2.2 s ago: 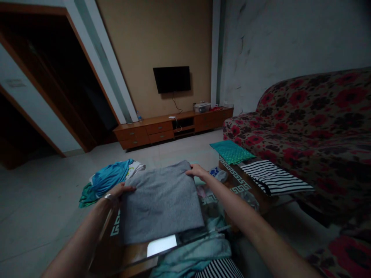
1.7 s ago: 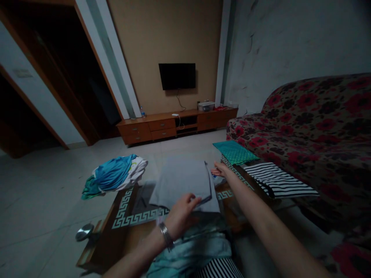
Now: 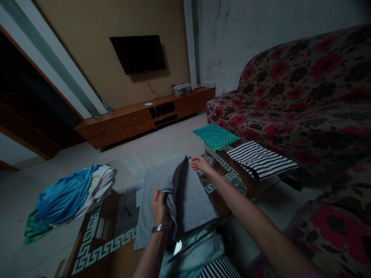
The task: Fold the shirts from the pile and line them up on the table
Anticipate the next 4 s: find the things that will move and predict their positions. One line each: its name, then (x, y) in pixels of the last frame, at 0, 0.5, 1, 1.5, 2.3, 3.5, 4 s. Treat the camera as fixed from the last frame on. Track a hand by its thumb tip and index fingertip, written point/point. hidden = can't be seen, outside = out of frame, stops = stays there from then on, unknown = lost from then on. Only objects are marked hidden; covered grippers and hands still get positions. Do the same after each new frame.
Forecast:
gray shirt: hidden (174, 197) (173, 199) (170, 198) (170, 202) (165, 203) (177, 165)
right hand: (194, 162)/(192, 160) (188, 158)/(186, 156) (188, 157)/(186, 156) (191, 153)/(191, 155) (181, 174)/(179, 171) (185, 203)/(181, 195) (195, 181)/(189, 175)

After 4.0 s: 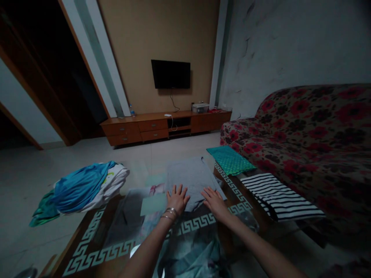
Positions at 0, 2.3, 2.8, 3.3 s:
gray shirt: (191, 180) (196, 170) stops
blue sports T-shirt: (83, 186) (193, 266) (170, 277) (176, 277)
left hand: (188, 197)/(187, 189) outside outside outside

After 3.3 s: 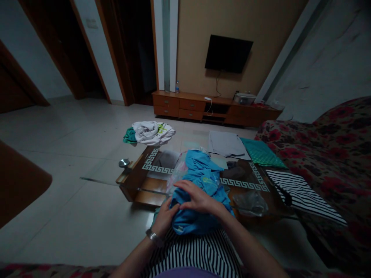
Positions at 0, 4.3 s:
blue sports T-shirt: (198, 195) (197, 177)
right hand: (183, 206)/(176, 187) (224, 148)/(221, 147)

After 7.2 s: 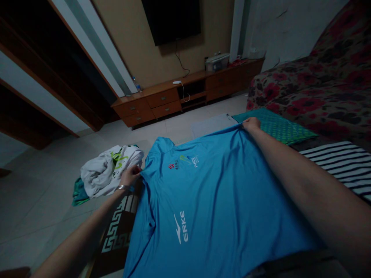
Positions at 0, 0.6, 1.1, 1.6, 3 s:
blue sports T-shirt: (214, 202) (211, 202) (213, 200) (208, 196) (198, 214)
left hand: (140, 175)/(141, 174) (141, 169)/(144, 172) (167, 146)/(167, 144) (169, 142)/(167, 140) outside/(120, 253)

